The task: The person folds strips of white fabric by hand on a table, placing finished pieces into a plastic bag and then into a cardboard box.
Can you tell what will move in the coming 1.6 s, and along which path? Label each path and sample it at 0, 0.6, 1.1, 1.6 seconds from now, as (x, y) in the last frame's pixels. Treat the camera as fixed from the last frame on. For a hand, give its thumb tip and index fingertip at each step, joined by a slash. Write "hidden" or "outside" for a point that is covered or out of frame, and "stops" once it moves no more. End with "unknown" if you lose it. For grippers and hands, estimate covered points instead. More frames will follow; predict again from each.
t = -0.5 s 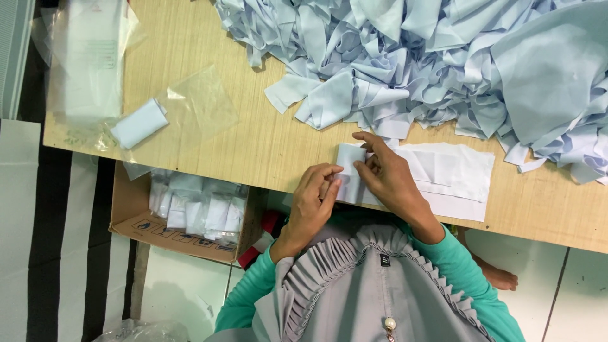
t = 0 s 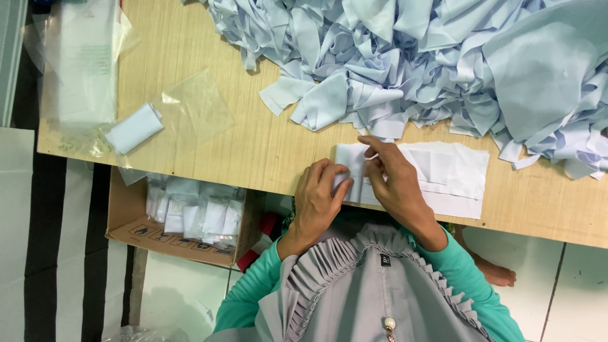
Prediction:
white fabric strip: (412, 177) (420, 176) (424, 177) (425, 176)
left hand: (349, 177)/(345, 168) (360, 184)/(353, 161) (361, 180)/(364, 165) (356, 173)/(378, 162)
right hand: (374, 163)/(363, 137) (363, 169)/(370, 138) (386, 173)/(390, 137) (385, 172)/(392, 139)

